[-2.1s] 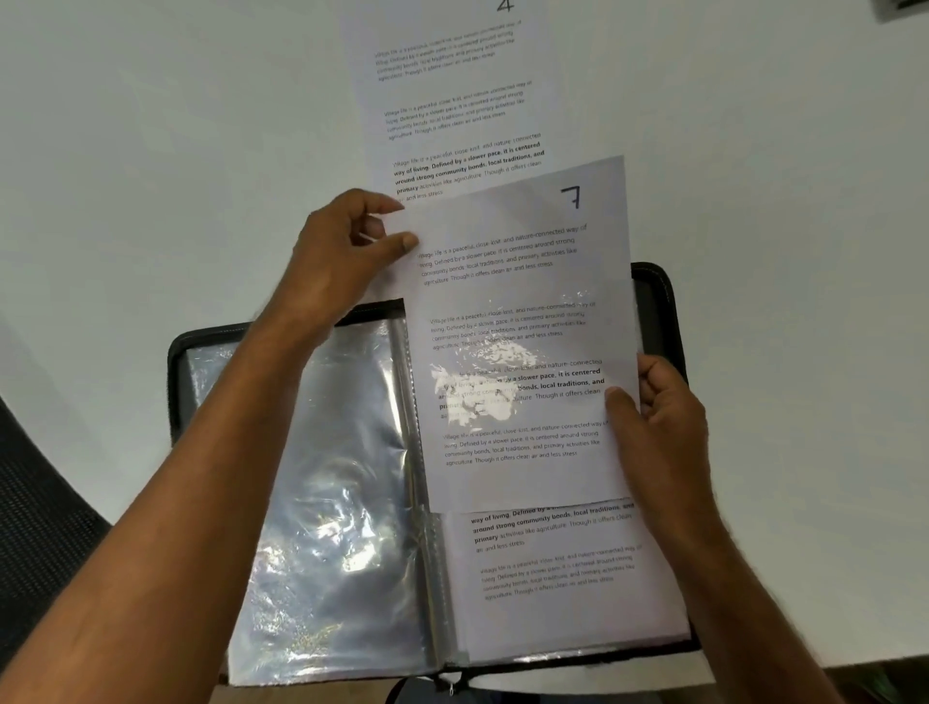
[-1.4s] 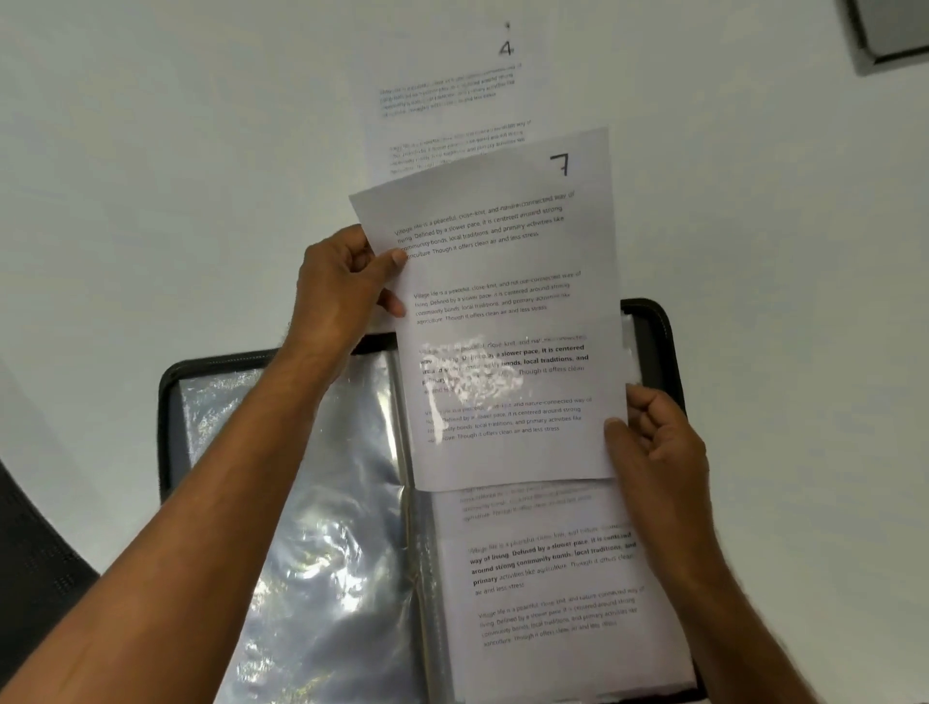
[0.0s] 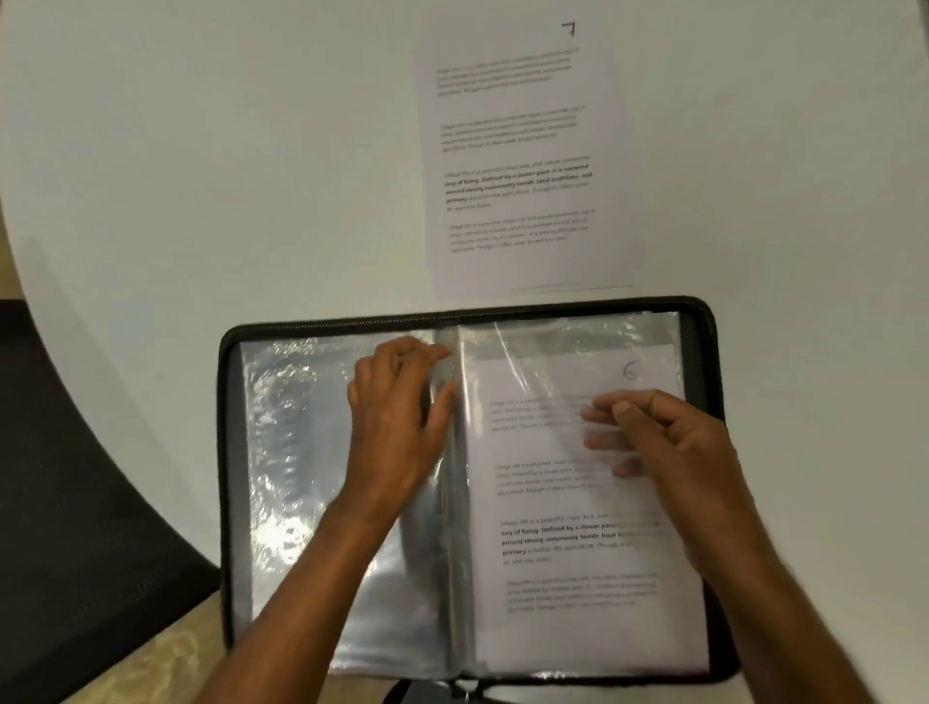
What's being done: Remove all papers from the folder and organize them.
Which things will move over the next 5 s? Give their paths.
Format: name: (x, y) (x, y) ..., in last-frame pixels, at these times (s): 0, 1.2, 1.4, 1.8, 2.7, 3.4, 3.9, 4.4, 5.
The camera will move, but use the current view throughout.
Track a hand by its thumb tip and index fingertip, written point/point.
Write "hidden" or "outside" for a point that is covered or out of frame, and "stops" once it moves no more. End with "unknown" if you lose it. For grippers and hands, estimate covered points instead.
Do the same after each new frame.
printed sheet numbered 6: (584, 505) (584, 505) (584, 505) (584, 505) (584, 505) (584, 505) (579, 507) (577, 455) (578, 331)
clear plastic sleeve: (559, 494) (351, 490) (360, 488) (364, 484) (348, 491) stops
left hand: (452, 389)/(448, 356) (255, 450)/(292, 451) (279, 466)/(282, 472) (291, 473)/(248, 451) (519, 377)/(506, 323) (482, 353)/(527, 356) (552, 356)/(560, 346) (548, 301)/(548, 304) (541, 183)/(532, 173)
right hand: (616, 406)/(595, 405) (330, 492)/(313, 459) (332, 502)/(315, 468) (470, 462)/(467, 413) (628, 396)/(632, 358) (677, 416)/(693, 357) (675, 420)/(682, 364) (675, 420)/(686, 371) (667, 410)/(678, 379)

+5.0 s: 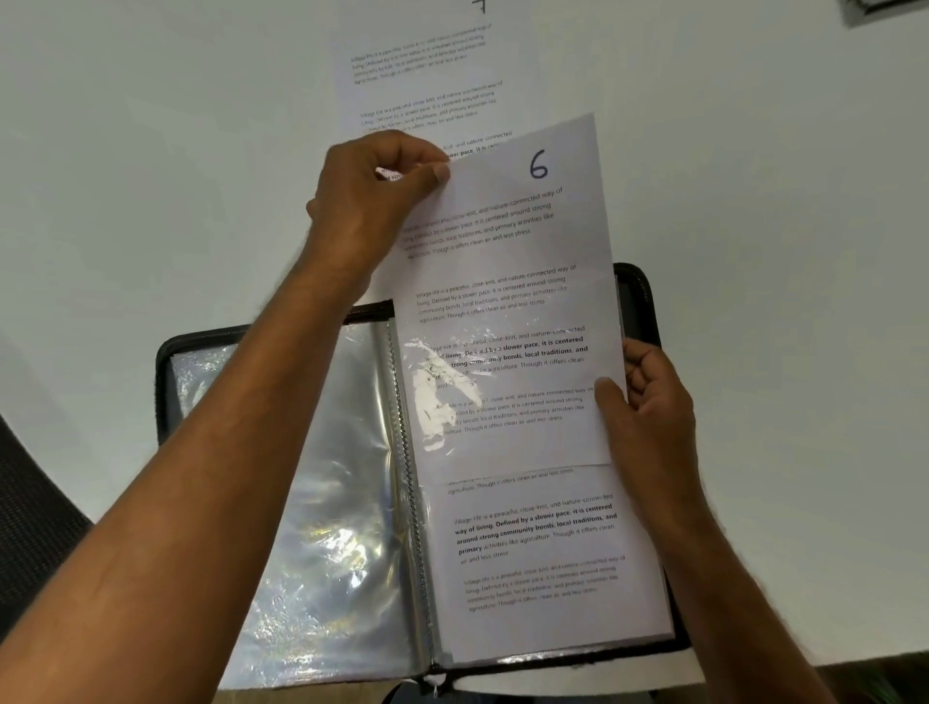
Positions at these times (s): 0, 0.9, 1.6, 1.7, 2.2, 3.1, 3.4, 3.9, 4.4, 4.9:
printed sheet numbered 6: (501, 308) (482, 259) (447, 145) (455, 164) stops
clear plastic sleeve: (525, 472) (521, 474) (518, 464) (519, 464) (518, 475) (298, 507) (305, 502) stops
left hand: (444, 161)/(436, 151) (374, 233)/(380, 230) (346, 122)/(337, 101) (345, 127)/(333, 101) (363, 306)/(376, 291) (153, 423)/(247, 415) (223, 444)/(227, 440) (260, 450)/(195, 407) (437, 381)/(415, 327) (451, 336)/(467, 303)
right hand: (603, 379)/(610, 346) (603, 375)/(605, 347) (592, 380)/(599, 347) (591, 380)/(598, 348) (566, 373)/(550, 372) (275, 467)/(265, 446) (296, 485)/(289, 447) (530, 400)/(546, 348) (568, 368)/(594, 316) (571, 383)/(572, 340)

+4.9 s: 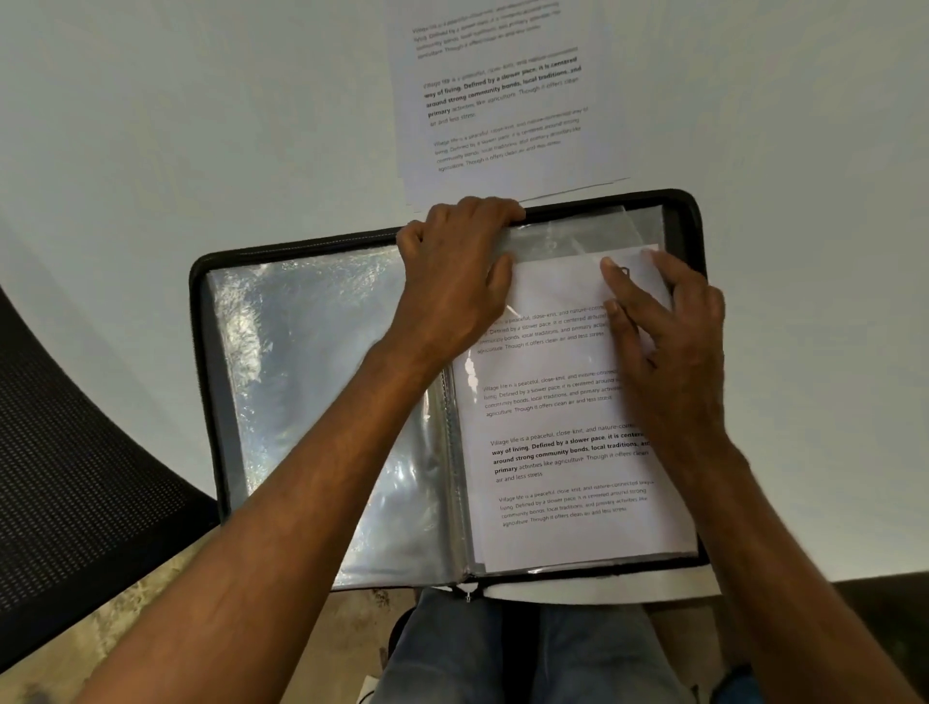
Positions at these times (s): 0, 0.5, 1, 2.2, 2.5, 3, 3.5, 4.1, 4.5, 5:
printed sheet numbered 9: (569, 406) (569, 406) (568, 418) (546, 269) (540, 276) (530, 142) (500, 76) (510, 80) stops
clear plastic sleeve: (566, 392) (564, 393) (567, 400) (561, 397) (562, 397) (558, 383) (556, 369) (555, 379) (552, 395) (419, 433)
left hand: (499, 256)/(516, 223) (484, 257)/(524, 267) (556, 264)/(565, 256) (454, 152)/(423, 129) (442, 212)/(441, 188) (415, 69)/(420, 76) (395, 6)/(394, 30) (416, 52)/(398, 10) (436, 269)/(441, 249) (335, 326)/(364, 319)
right hand: (620, 306)/(623, 263) (662, 318)/(684, 245) (671, 318)/(684, 252) (653, 322)/(658, 277) (655, 319)/(657, 279) (643, 311)/(655, 274) (634, 317)/(647, 277) (639, 304)/(646, 269) (607, 300)/(592, 291) (397, 328)/(375, 340)

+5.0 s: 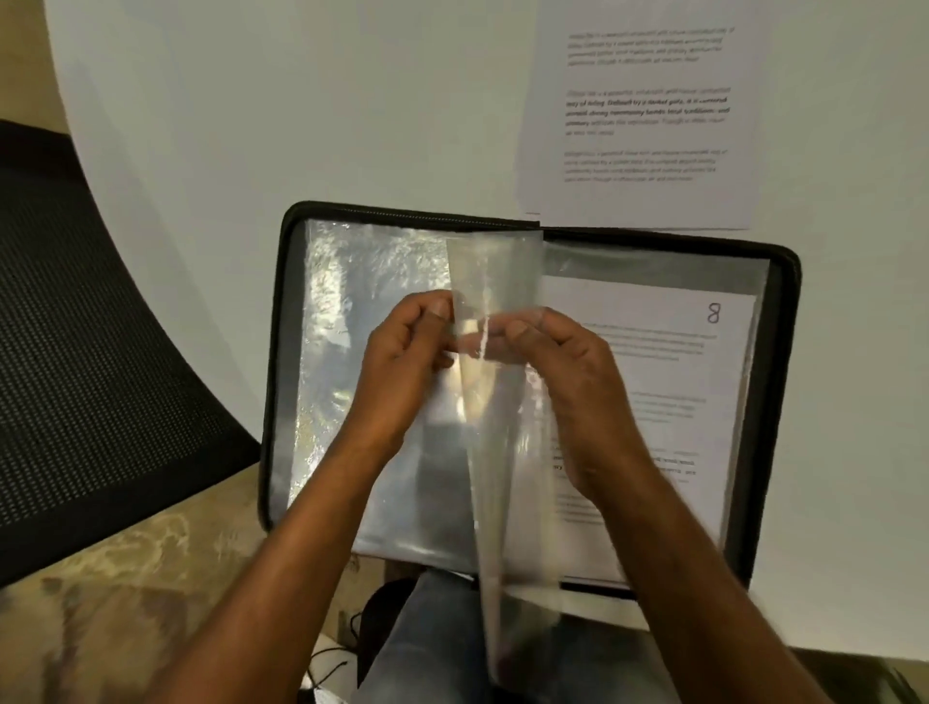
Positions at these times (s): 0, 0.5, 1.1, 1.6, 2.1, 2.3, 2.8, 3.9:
printed sheet numbered 8: (646, 433) (646, 433) (646, 433) (646, 433) (646, 433) (646, 433) (646, 433) (650, 389)
clear plastic sleeve: (505, 428) (407, 408) (406, 394) stops
left hand: (437, 304)/(462, 304) (320, 311)/(374, 321) (354, 345)/(355, 354) (398, 343)/(346, 293) (594, 305)/(586, 242) (615, 274)/(621, 247) (581, 261)/(625, 275) (660, 240)/(660, 237)
right hand: (512, 323)/(484, 329) (410, 324)/(389, 322) (511, 326)/(501, 299) (681, 337)/(759, 286) (710, 338)/(720, 303) (717, 340)/(716, 307) (753, 355)/(785, 307) (764, 363)/(776, 324)

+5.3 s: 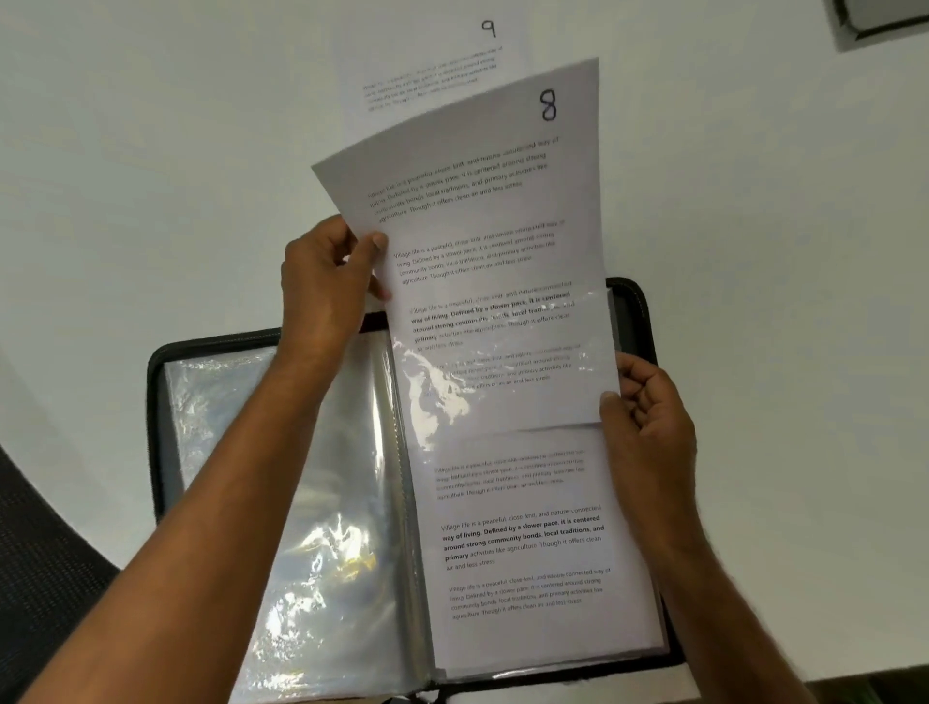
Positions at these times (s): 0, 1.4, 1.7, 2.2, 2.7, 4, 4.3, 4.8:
printed sheet numbered 8: (486, 269) (455, 171) stops
printed sheet numbered 5: (530, 549) (530, 549) (530, 549) (530, 549) (530, 549) (530, 549) (530, 549) (515, 505)
clear plastic sleeve: (517, 486) (505, 495) (459, 496) (326, 512) (330, 498) (289, 512) stops
clear plastic sleeve: hidden hidden (541, 474) (541, 474) (541, 474) (525, 484) (515, 484) (515, 483)
left hand: (373, 228)/(382, 228) (368, 379)/(372, 362) (342, 417)/(355, 404) (169, 439)/(258, 430) (220, 473)/(196, 457) (467, 349)/(467, 326) (443, 331)/(463, 336) (483, 344)/(499, 335)
right hand: (608, 398)/(614, 362) (544, 396)/(534, 398) (421, 428)/(411, 433) (261, 472)/(269, 444) (264, 511)/(260, 462) (561, 381)/(558, 344) (598, 380)/(644, 327) (607, 388)/(600, 358)

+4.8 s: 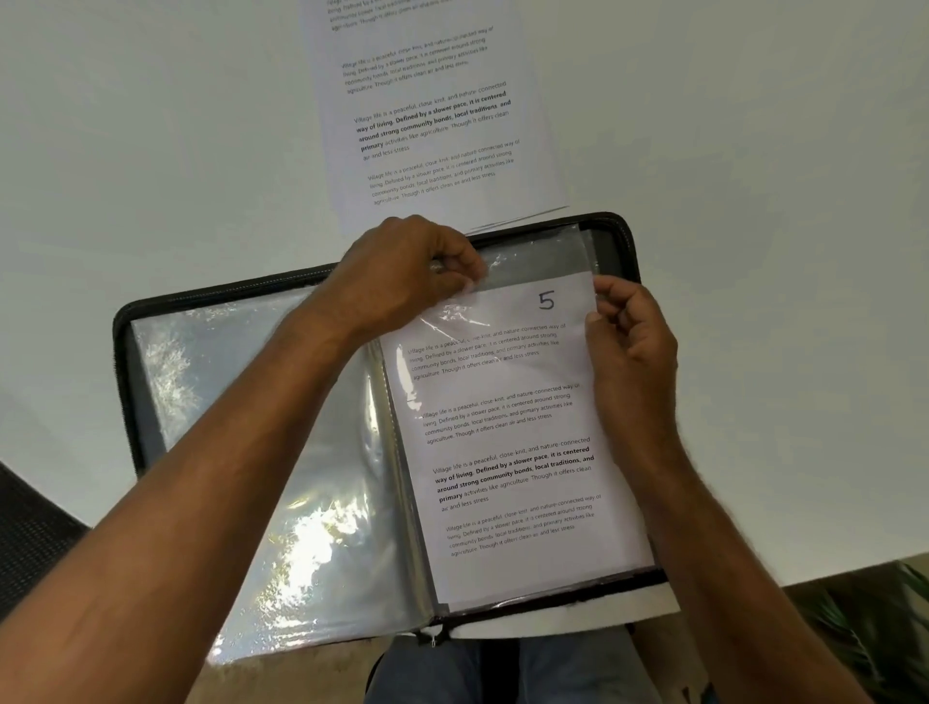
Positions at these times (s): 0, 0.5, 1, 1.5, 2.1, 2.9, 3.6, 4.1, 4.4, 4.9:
printed sheet numbered 5: (511, 438) (507, 371) (481, 218) (473, 238) (446, 69) (443, 120) stops
clear plastic sleeve: (508, 424) (514, 414) (510, 422) (511, 425) (514, 429) (505, 426) (333, 496) (271, 480) (288, 460) (289, 462)
left hand: (471, 281)/(486, 271) (477, 227)/(479, 229) (435, 38)/(428, 38) (374, 224)/(371, 234) (336, 70)/(345, 82) (357, 214)/(361, 195) (221, 381)/(293, 378) (112, 437)/(222, 428) (212, 452)/(215, 462) (261, 442)/(174, 412)
right hand: (598, 319)/(590, 289) (605, 321)/(601, 292) (595, 331)/(600, 294) (595, 331)/(599, 297) (590, 333)/(600, 291) (578, 330)/(565, 318) (310, 384)/(286, 384) (253, 416)/(226, 409) (291, 419)/(273, 390) (495, 350)/(508, 290)

